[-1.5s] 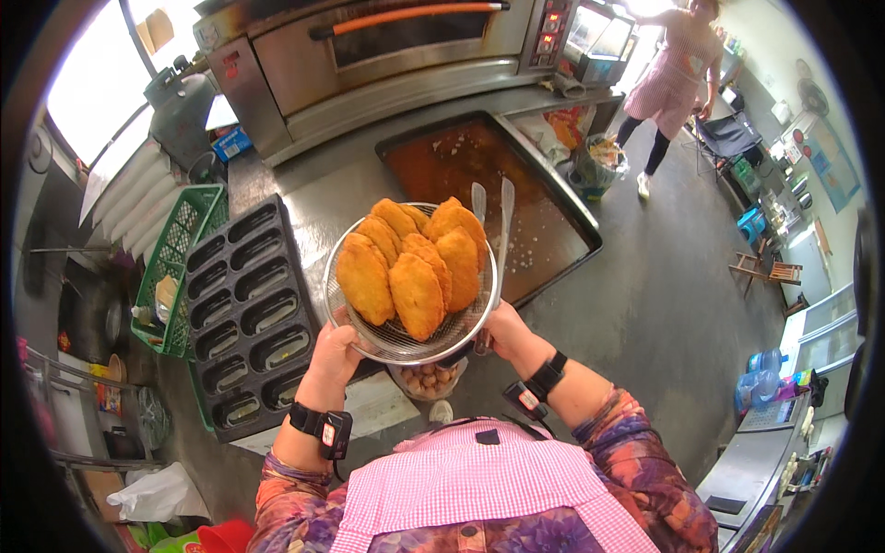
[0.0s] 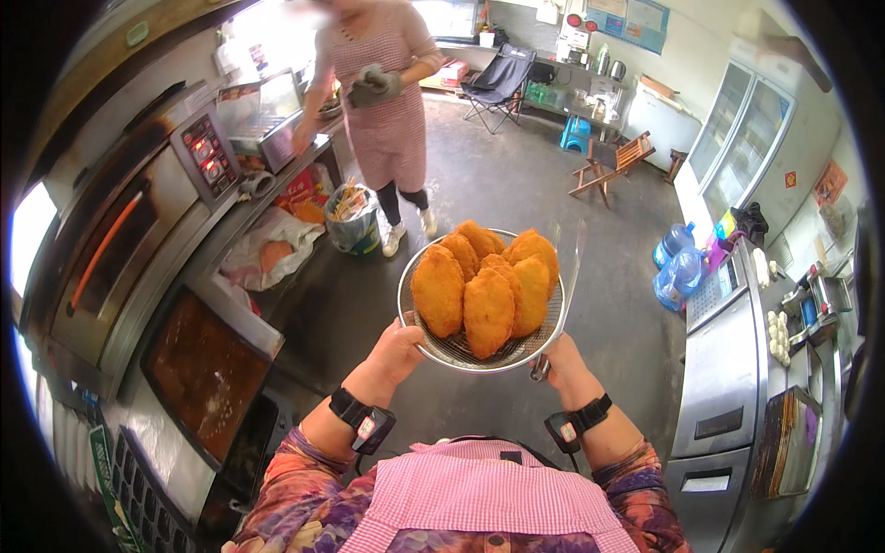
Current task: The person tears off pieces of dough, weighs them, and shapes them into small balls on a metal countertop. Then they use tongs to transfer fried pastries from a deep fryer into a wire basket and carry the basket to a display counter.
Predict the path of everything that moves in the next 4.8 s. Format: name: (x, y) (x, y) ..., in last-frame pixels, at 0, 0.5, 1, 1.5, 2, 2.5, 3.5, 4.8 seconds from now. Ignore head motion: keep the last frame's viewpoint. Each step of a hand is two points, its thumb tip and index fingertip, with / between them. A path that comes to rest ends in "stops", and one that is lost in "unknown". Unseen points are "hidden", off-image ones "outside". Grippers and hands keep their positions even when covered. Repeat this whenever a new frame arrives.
wire basket of fried pastries: (481, 297) (549, 194) (497, 129) (460, 92) (433, 70) (413, 56) (369, 46) (347, 49)
metal tongs: (561, 301) (596, 205) (534, 137) (487, 98) (454, 76) (429, 61) (381, 50) (358, 53)
left hand: (423, 337)/(441, 313) (506, 235)/(512, 217) (474, 158)/(477, 150) (446, 119)/(447, 115) (424, 92)/(423, 89) (406, 76)/(405, 74) (365, 60)/(364, 60) (340, 59)/(340, 59)
right hand: (528, 341)/(527, 335) (577, 239)/(577, 236) (526, 162)/(524, 160) (484, 116)/(484, 116) (453, 89)/(453, 89) (429, 71)/(429, 72) (381, 57)/(381, 57) (356, 57)/(356, 57)

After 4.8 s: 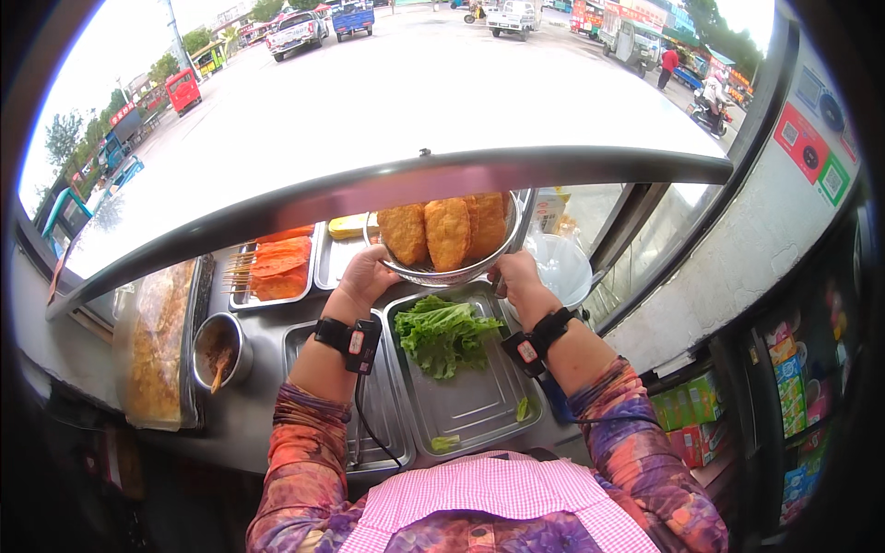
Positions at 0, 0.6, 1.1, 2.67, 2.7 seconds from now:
wire basket of fried pastries: (445, 232) (444, 250) (447, 243) (268, 524) (268, 524)
metal tongs: (520, 235) (492, 260) (498, 252) (212, 548) (211, 552)
left hand: (391, 250)/(403, 231) (402, 228)/(408, 226) (415, 211)/(416, 208) unknown
right hand: (492, 260)/(494, 253) (490, 234)/(492, 227) (487, 243)/(496, 232) outside outside

